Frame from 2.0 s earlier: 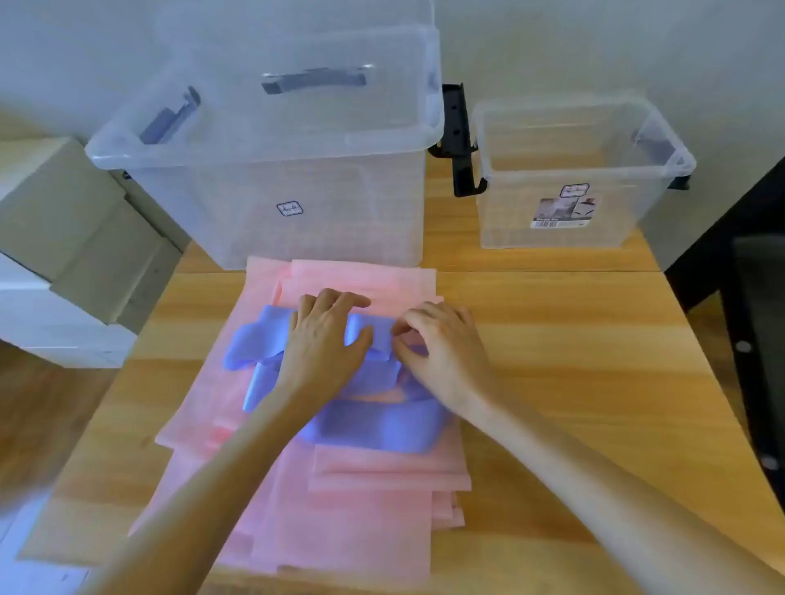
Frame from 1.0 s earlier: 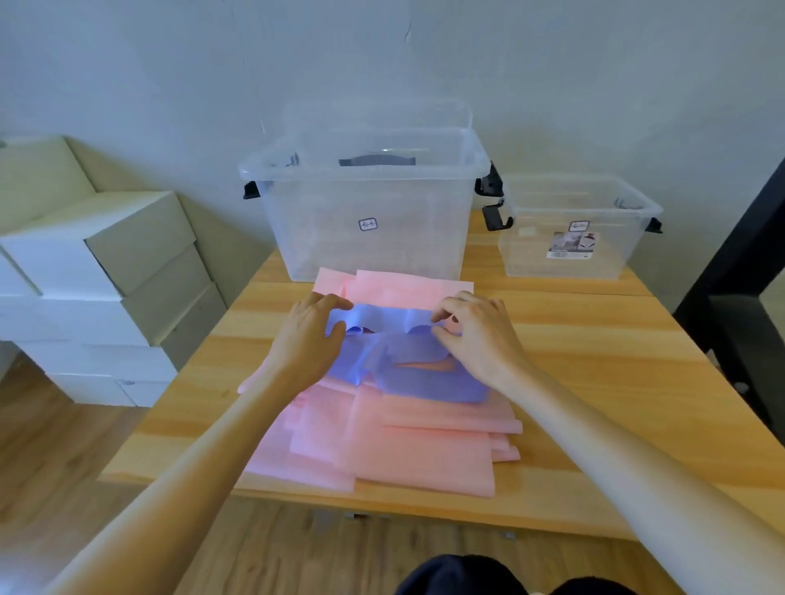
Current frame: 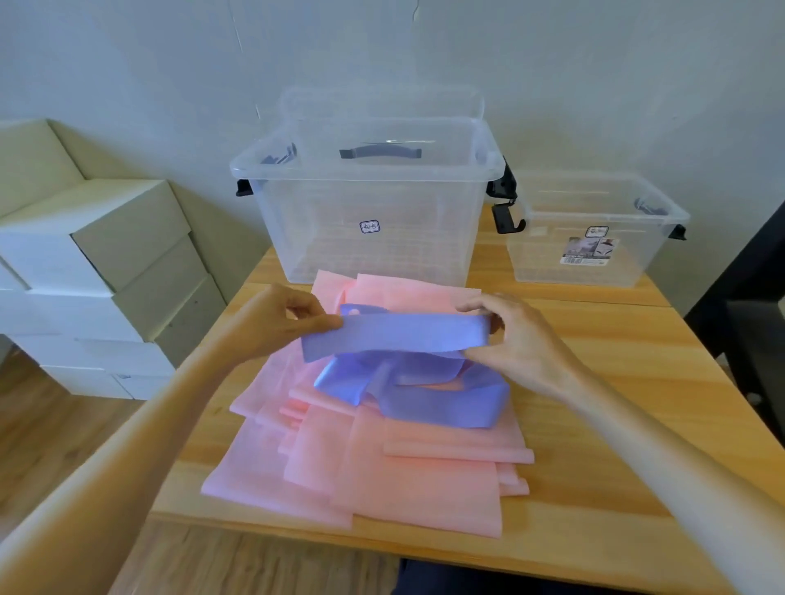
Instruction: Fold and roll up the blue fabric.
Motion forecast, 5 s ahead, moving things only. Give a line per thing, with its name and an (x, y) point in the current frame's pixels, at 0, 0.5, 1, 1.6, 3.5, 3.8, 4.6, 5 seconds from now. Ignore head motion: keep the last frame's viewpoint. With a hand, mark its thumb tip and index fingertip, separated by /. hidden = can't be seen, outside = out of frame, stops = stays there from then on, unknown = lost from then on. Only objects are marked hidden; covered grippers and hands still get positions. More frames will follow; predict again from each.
blue fabric band: (395, 332) (397, 356) (400, 332) (444, 347) outside (753, 336) (662, 396) (658, 397)
left hand: (345, 318)/(326, 331) (316, 343)/(294, 324) (313, 254)/(312, 290) (341, 296)/(356, 270) outside outside/(763, 162) (613, 307)/(624, 301) (616, 305)/(617, 305)
right hand: (462, 349)/(456, 311) (484, 371)/(491, 366) (516, 362)/(524, 379) (560, 399)/(562, 347) (671, 414)/(664, 368) (716, 470)/(723, 457) (712, 495)/(716, 495) (715, 546)/(706, 525)

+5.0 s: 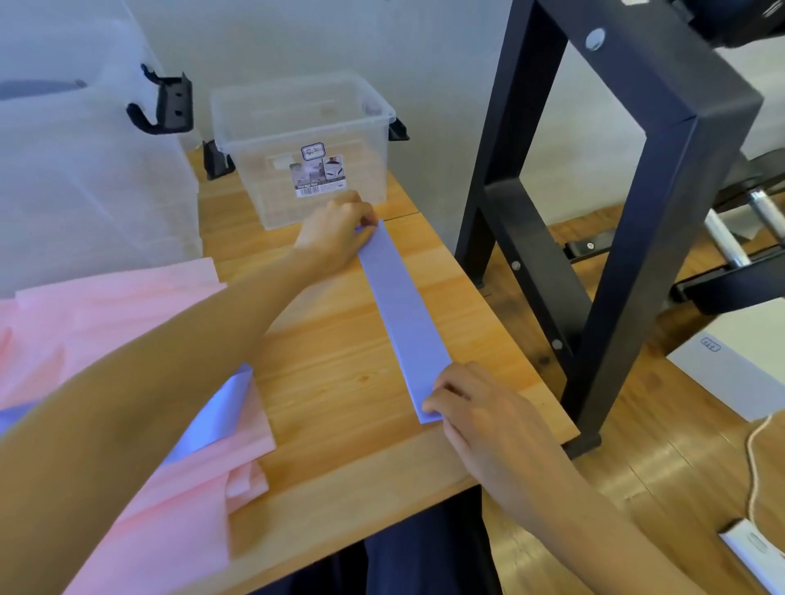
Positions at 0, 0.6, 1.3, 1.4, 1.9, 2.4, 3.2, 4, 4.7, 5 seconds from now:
blue fabric band: (211, 417) (211, 417) (151, 403) (150, 411) (180, 327) (181, 302) (291, 216) (340, 344) (341, 337) (337, 315)
left hand: (366, 226)/(370, 225) (126, 311)/(143, 303) (21, 472)/(21, 409) (25, 469)/(23, 408) outside outside outside (310, 238)/(311, 230) (303, 241)/(312, 236) (301, 359)/(312, 357)
right hand: (456, 434)/(438, 426) (308, 398)/(294, 400) (52, 460)/(48, 426) (55, 463)/(42, 454) outside outside (311, 437)/(308, 445) (325, 446)/(332, 462) (331, 445)/(335, 441) (335, 443)/(340, 442)

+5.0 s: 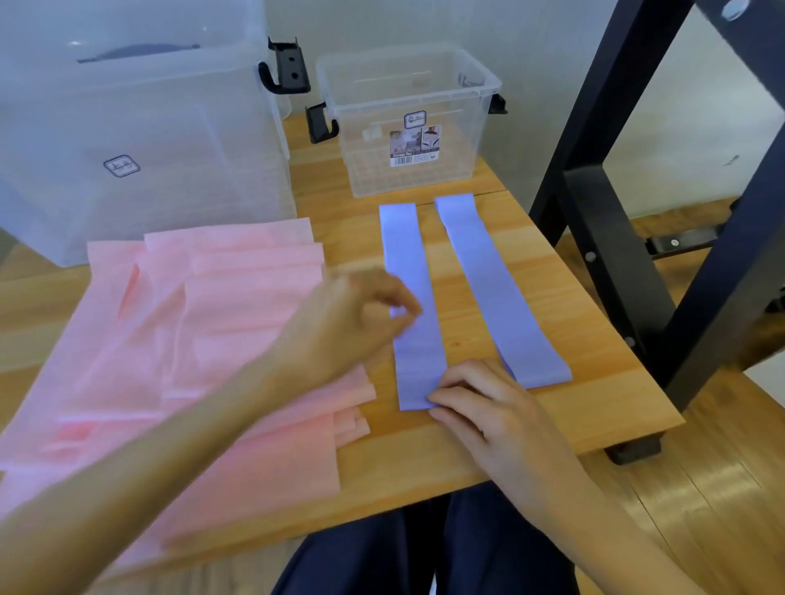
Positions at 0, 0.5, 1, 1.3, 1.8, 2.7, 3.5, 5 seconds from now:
blue fabric band: (413, 288) (411, 305) (410, 312) (413, 316) (411, 317) (414, 322) stops
left hand: (405, 318)/(415, 317) (409, 411)/(409, 410) (402, 405)/(409, 410) (403, 413)/(408, 417) (397, 412)/(407, 416) (402, 419)/(410, 419) (405, 415)/(408, 419) (399, 402)/(407, 394)
right hand: (435, 401)/(434, 402) (434, 403)/(433, 401) (431, 404)/(435, 407) (430, 416)/(440, 419) (431, 395)/(436, 400) (430, 410)/(433, 416) (435, 409)/(438, 415) (436, 392)/(442, 390)

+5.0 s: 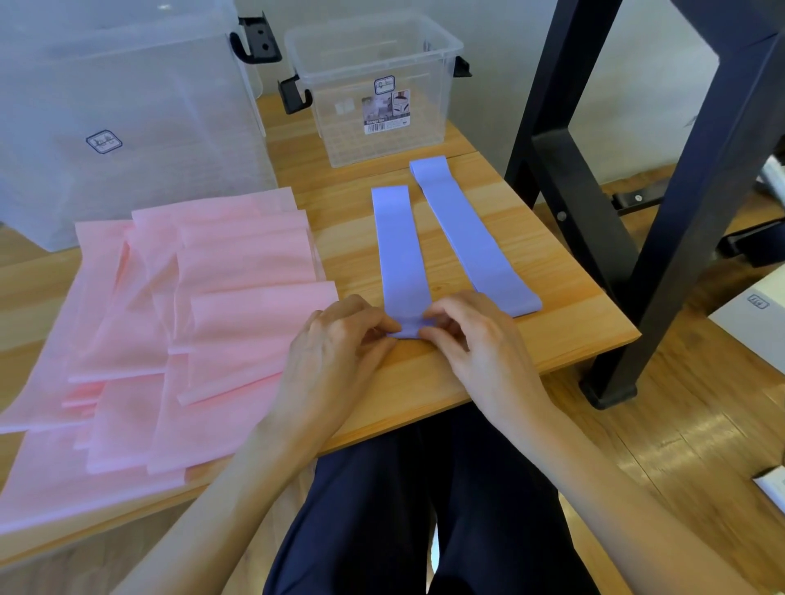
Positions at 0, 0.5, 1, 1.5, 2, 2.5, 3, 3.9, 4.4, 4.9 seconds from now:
blue fabric band: (401, 261) (400, 257) (399, 249) (398, 242) (397, 235) (396, 236) (399, 271) (417, 304) stops
left hand: (389, 338)/(396, 330) (389, 321)/(397, 313) (391, 309)/(392, 306) (385, 298)/(390, 288) (379, 293)/(388, 275) (362, 276)/(374, 281) (385, 282)/(397, 259) (404, 308)/(419, 290) (418, 302)/(420, 283) (415, 307)/(422, 289)
right hand: (422, 327)/(427, 324) (428, 321)/(433, 320) (426, 304)/(429, 302) (425, 297)/(425, 285) (418, 284)/(420, 255) (422, 280)/(424, 273) (426, 307)/(427, 293) (395, 332)/(422, 293) unknown

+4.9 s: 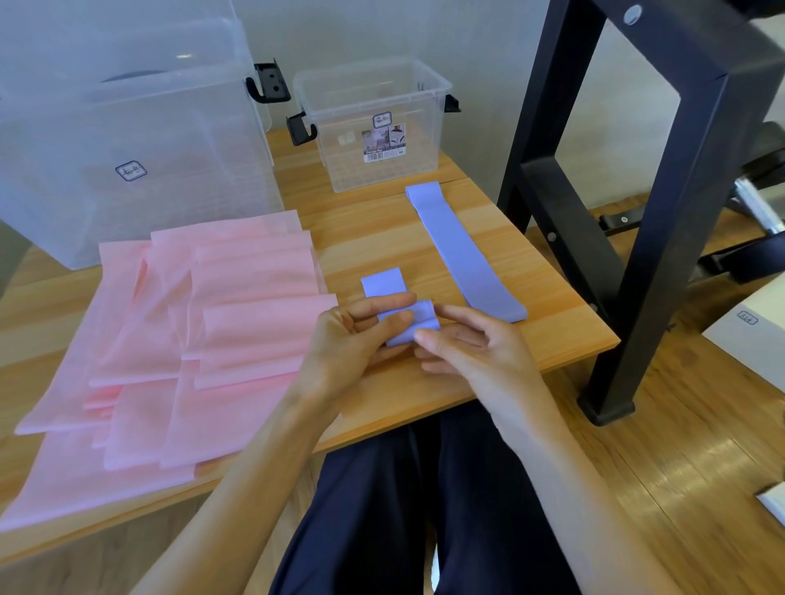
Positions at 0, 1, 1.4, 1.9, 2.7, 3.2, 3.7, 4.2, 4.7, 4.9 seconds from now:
left hand: (409, 314)/(416, 298) (401, 315)/(421, 300) (408, 334)/(423, 306) (400, 315)/(420, 300) (394, 316)/(413, 299) (396, 320)/(406, 304) stops
right hand: (418, 332)/(425, 305) (420, 348)/(419, 348) (426, 333)/(419, 342) (424, 328)/(424, 333) (421, 353)/(423, 334) (418, 357)/(419, 338) (414, 348)/(416, 340) (420, 333)/(419, 343) (421, 330)/(416, 330) (422, 326)/(419, 330)

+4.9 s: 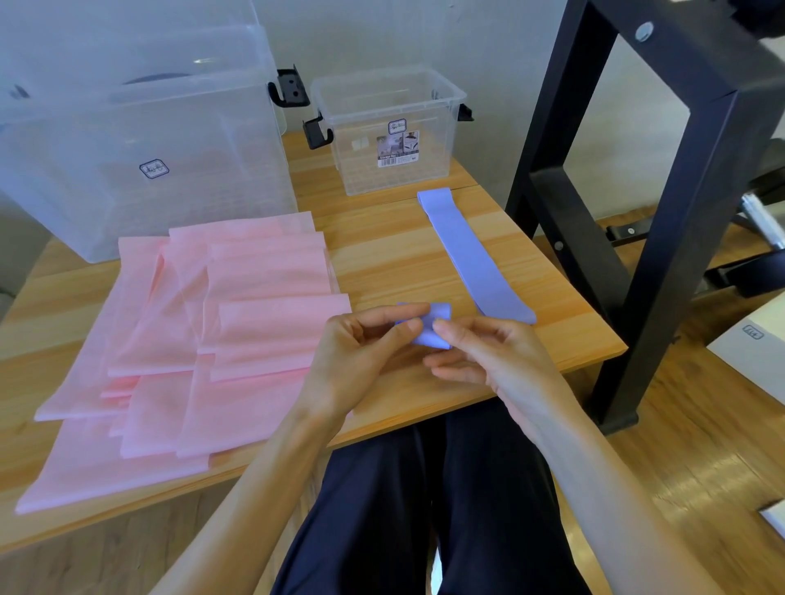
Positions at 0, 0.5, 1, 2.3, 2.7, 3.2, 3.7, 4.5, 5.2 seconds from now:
blue fabric band: (430, 325) (426, 323) (415, 328) (420, 322) (424, 318) (416, 321) (407, 320) (407, 288) (376, 197)
left hand: (414, 321)/(425, 306) (408, 319)/(426, 298) (408, 317)/(419, 302) (408, 317)/(426, 298) (411, 317)/(426, 297) (422, 331)/(408, 273) (408, 301)/(411, 282) (414, 291)/(418, 286) (369, 206)/(359, 194)
right hand: (436, 326)/(432, 330) (426, 344)/(425, 330) (418, 360)/(415, 334) (424, 336)/(422, 342) (422, 344)/(421, 332) (431, 318)/(422, 330) (406, 362)/(421, 279) (387, 321)/(400, 277) (388, 195)/(388, 196)

